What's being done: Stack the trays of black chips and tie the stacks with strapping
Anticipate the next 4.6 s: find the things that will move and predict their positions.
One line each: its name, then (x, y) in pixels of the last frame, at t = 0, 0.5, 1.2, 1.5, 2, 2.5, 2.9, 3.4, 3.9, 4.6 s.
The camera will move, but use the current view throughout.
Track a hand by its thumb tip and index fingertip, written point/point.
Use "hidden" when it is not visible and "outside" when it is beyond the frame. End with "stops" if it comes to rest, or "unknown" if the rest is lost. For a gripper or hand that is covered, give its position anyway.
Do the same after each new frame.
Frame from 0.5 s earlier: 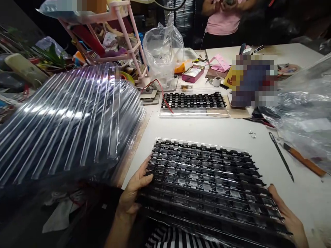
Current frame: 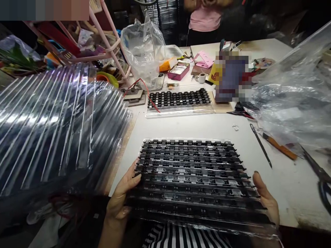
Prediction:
clear plastic tray of black chips: (189, 179) (188, 175) (188, 168) (187, 167) (190, 169) (190, 171) (186, 164) (185, 160) stops
left hand: (144, 175)/(142, 155) (143, 175)/(138, 157) (137, 174)/(138, 156) (140, 174)/(139, 155) (142, 175)/(142, 155) (138, 174)/(142, 156) (131, 173)/(132, 154) (132, 175)/(132, 157) stops
right hand: (248, 172)/(233, 166) (247, 168)/(231, 162) (251, 169)/(242, 167) (247, 169)/(237, 168) (248, 172)/(242, 170) (257, 178)/(247, 170) (242, 176)/(233, 164) (250, 171)/(237, 158) (264, 174)/(247, 157) (263, 174)/(238, 156)

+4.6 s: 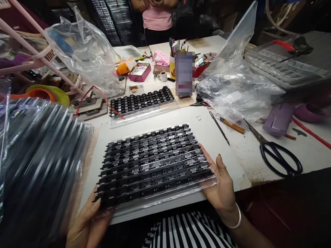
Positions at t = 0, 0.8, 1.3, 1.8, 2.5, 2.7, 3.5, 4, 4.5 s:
clear plastic tray of black chips: (152, 164) (155, 164) (154, 162) (153, 161) (152, 157) (152, 157) (151, 154) (154, 159) (151, 160)
left hand: (99, 199)/(99, 179) (102, 196)/(101, 175) (95, 198)/(94, 180) (98, 196)/(97, 178) (90, 198)/(96, 179) (98, 199)/(99, 180) (101, 197)/(101, 178) (96, 196)/(101, 186) (92, 200)/(106, 191)
right hand: (219, 155)/(201, 145) (209, 160)/(202, 151) (208, 156)/(199, 147) (208, 157)/(200, 149) (211, 157)/(201, 148) (210, 159)/(200, 149) (211, 158)/(202, 150) (211, 159)/(203, 152) (210, 165)/(202, 164)

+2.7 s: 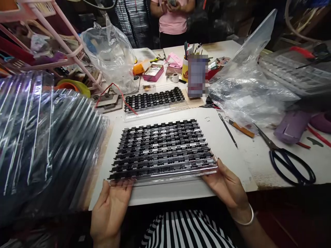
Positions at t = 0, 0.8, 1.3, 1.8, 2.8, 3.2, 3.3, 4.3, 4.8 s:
left hand: (112, 181)/(113, 165) (114, 180)/(115, 163) (111, 179)/(116, 169) (108, 180)/(120, 174) (111, 179)/(120, 166) (112, 180)/(122, 164) (112, 179)/(121, 165) (106, 178)/(117, 171) (105, 179)/(115, 173)
right hand: (217, 157)/(208, 146) (218, 155)/(210, 147) (217, 157)/(211, 150) (216, 162)/(208, 161) (217, 160)/(207, 159) (221, 160)/(210, 161) (221, 160)/(210, 161) (221, 165)/(208, 169) (219, 166)/(207, 169)

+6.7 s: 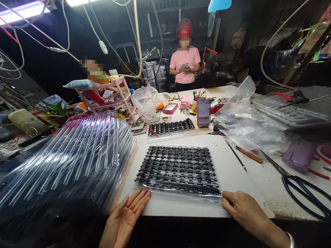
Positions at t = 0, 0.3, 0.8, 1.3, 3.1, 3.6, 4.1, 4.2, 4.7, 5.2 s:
clear plastic tray of black chips: (178, 169) (179, 169) (178, 170) (179, 183) (183, 162) (183, 162) (183, 162) (183, 162) (180, 172) (178, 170)
left hand: (126, 196)/(138, 188) (128, 206)/(137, 193) (151, 203)/(147, 187) (180, 153)/(177, 144) (153, 119)/(152, 121) unknown
right hand: (225, 198)/(232, 210) (223, 183)/(229, 193) (207, 151)/(202, 149) outside/(169, 224) unknown

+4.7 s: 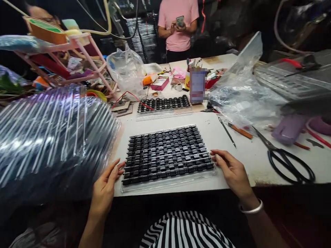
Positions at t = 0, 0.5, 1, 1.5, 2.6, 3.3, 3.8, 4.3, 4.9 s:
small black chip: hidden hidden hidden hidden hidden (182, 184) (185, 189) (204, 154) (204, 152)
left hand: (118, 167)/(119, 159) (122, 165)/(123, 157) (127, 165)/(125, 157) (131, 165)/(126, 156) (152, 174)/(155, 164) (183, 187)/(181, 183) (185, 189)/(185, 188) (191, 175)/(191, 158) (194, 173)/(192, 158)
right hand: (216, 156)/(211, 152) (213, 158)/(210, 152) (215, 157)/(209, 152) (216, 157)/(211, 151) (200, 156)/(199, 156) (192, 188)/(184, 185) (194, 192)/(186, 190) (205, 155)/(202, 155) (204, 154)/(201, 153)

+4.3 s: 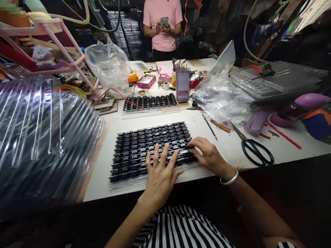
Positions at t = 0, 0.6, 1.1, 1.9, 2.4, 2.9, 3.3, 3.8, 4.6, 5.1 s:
left hand: (179, 168)/(178, 152) (182, 166)/(179, 152) (183, 168)/(177, 152) (183, 163)/(179, 150) (192, 165)/(187, 149) (192, 162)/(189, 148) (192, 160)/(188, 150) (193, 160)/(189, 147) (107, 161)/(110, 154) (105, 146)/(110, 142)
right hand: (191, 148)/(188, 148) (190, 147)/(188, 147) (187, 149)/(183, 149) (195, 154)/(183, 151) (204, 155)/(192, 146) (203, 156)/(192, 147) (203, 156)/(192, 147) (200, 157)/(192, 149) (195, 145)/(192, 137) (188, 133)/(186, 129)

